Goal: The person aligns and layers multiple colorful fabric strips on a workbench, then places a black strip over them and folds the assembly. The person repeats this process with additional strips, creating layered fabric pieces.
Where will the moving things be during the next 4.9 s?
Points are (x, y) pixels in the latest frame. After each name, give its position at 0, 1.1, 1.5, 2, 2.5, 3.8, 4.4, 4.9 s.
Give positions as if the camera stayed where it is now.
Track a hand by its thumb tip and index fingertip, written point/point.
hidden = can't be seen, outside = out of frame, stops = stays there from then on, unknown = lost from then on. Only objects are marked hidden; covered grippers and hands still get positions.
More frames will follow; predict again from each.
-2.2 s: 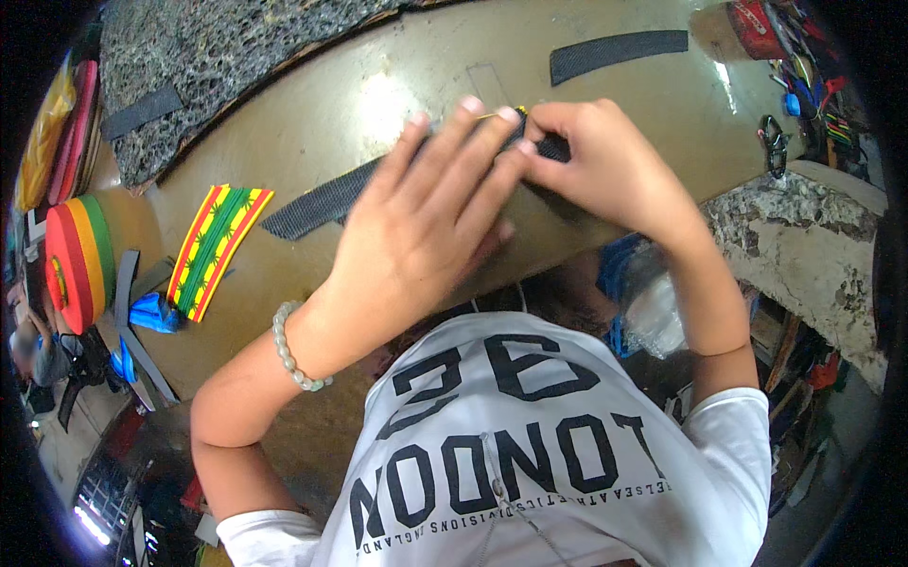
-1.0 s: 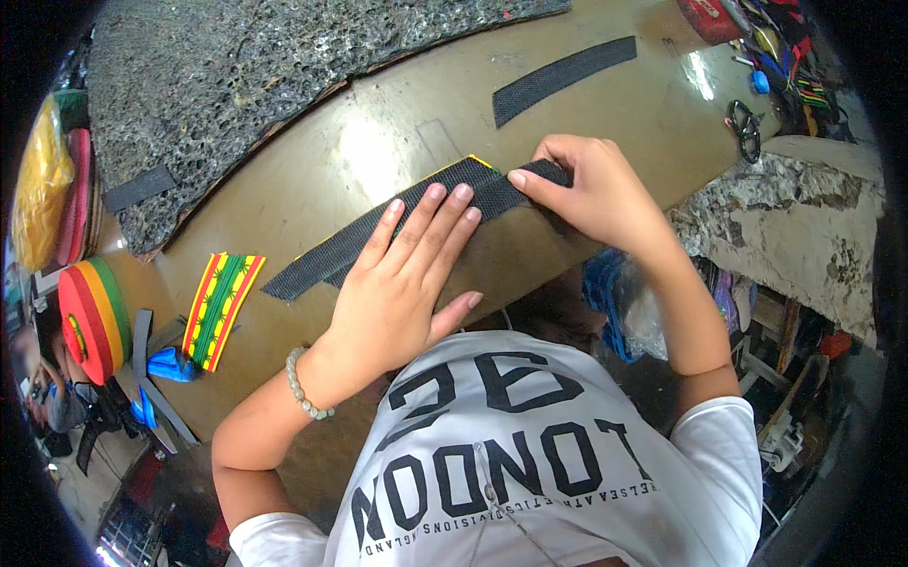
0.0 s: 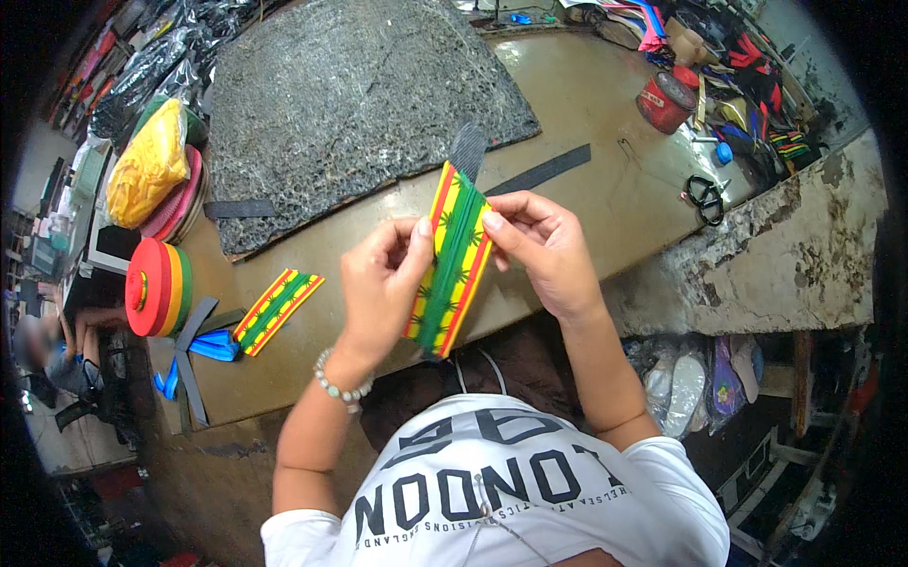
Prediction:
patterned strap with black backing: (438, 255) (432, 259) (426, 286) (399, 300) (383, 309) (395, 287) (408, 322) (379, 302)
patterned strap with black backing: (461, 269) (461, 299) (450, 292) (418, 282) (414, 313) (413, 317) (427, 304) (406, 316)
left hand: (424, 221)/(429, 231) (443, 246)/(438, 237) (421, 248)/(409, 217) (383, 276)/(366, 238) (373, 295)/(351, 258) (394, 261)/(384, 247) (392, 291)/(366, 237) (387, 287)/(381, 262)
right hand: (490, 228)/(476, 213) (451, 243)/(444, 236) (432, 225)/(425, 221) (483, 312)/(493, 326) (391, 281)/(388, 269) (403, 253)/(407, 250) (427, 301)/(428, 272) (400, 280)/(396, 267)

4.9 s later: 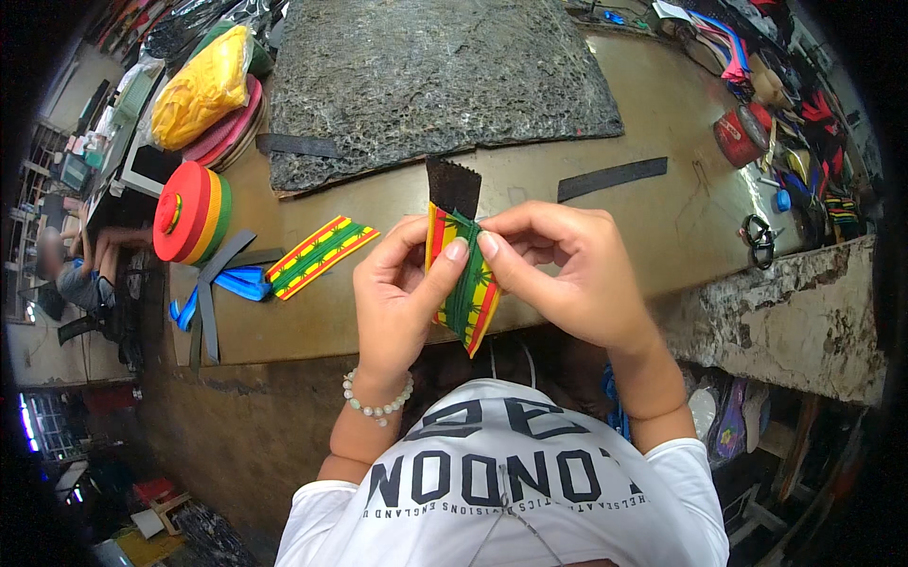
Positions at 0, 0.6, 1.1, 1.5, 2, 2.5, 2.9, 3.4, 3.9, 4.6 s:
patterned strap with black backing: (448, 269) (475, 283) (462, 270) (344, 256) (411, 256) (476, 272) (509, 276) (284, 266) (247, 192) (255, 197)
patterned strap with black backing: (477, 291) (493, 301) (546, 210) (615, 193) (427, 248) (488, 264) (521, 266) (278, 259) (245, 193) hidden
yellow, green and red patterned strip: (319, 257) (319, 257) (319, 257) (319, 257) (319, 257) (319, 257) (319, 257) (319, 257) (319, 257) (493, 232)
left hand: (463, 255)/(460, 227) (483, 254)/(477, 230) (339, 334)/(360, 315) (271, 241)/(281, 213) (343, 245)/(380, 204) (374, 260)/(375, 216) (483, 312)/(480, 276) (300, 296)/(288, 270) (272, 226)/(248, 209) (459, 228)/(463, 206)
right hand: (482, 252)/(477, 236) (477, 249)/(495, 244) (593, 151)/(584, 151) (698, 164)/(681, 134) (518, 260)/(526, 247) (582, 270)/(580, 250) (571, 238)/(572, 198) outside outside (568, 258)/(563, 215)

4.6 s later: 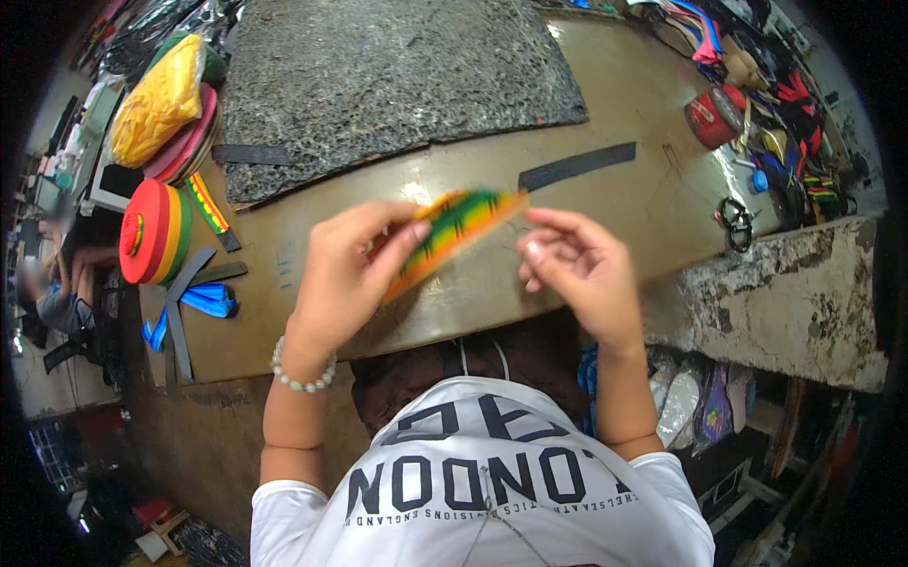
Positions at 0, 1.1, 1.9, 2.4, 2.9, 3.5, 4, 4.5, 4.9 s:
yellow, green and red patterned strip: (447, 234) (418, 253) (418, 253) (426, 252) (446, 284) (447, 318) stops
black webbing strip: (577, 164) (509, 273) (454, 286) (580, 263) (488, 298) (422, 285) stops
left hand: (411, 232)/(414, 208) (475, 491)/(464, 476) (362, 301)/(366, 303) (350, 261)/(339, 248) (377, 314)/(370, 297) (379, 324)/(367, 301) (380, 326)/(370, 304) (381, 322)/(372, 300) (385, 295)/(376, 281)
right hand: (530, 256)/(523, 211) (509, 275)/(484, 259) (544, 273)/(544, 265) (582, 269)/(563, 250) (469, 304)/(471, 299) (398, 286)/(413, 285) stops

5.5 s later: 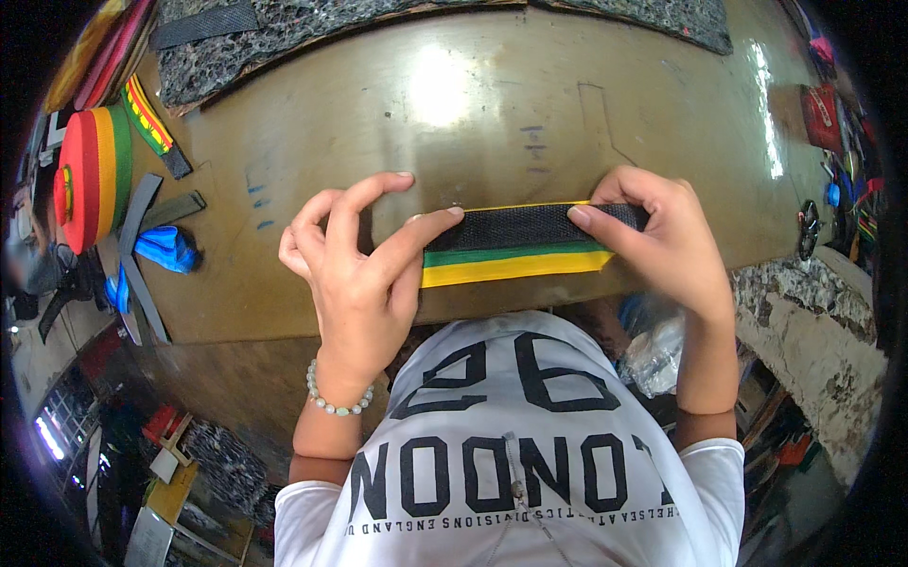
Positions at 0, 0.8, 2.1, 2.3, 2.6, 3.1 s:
yellow, green and red patterned strip: (516, 259) (516, 259) (516, 259) (516, 259) (516, 259) (559, 227)
black webbing strip: (536, 224) (527, 221) (534, 222) (531, 216) (537, 210) (579, 202)
left hand: (410, 243)/(446, 221) (410, 231)/(450, 215) (548, 281)/(571, 215) (548, 275)/(575, 211) (547, 266)/(576, 207) (574, 223)/(561, 188)
right hand: (577, 216)/(603, 217) (573, 214)/(599, 212) (614, 211)/(643, 217) (616, 209)/(640, 215) (586, 248)/(613, 172) (685, 222)/(675, 192)

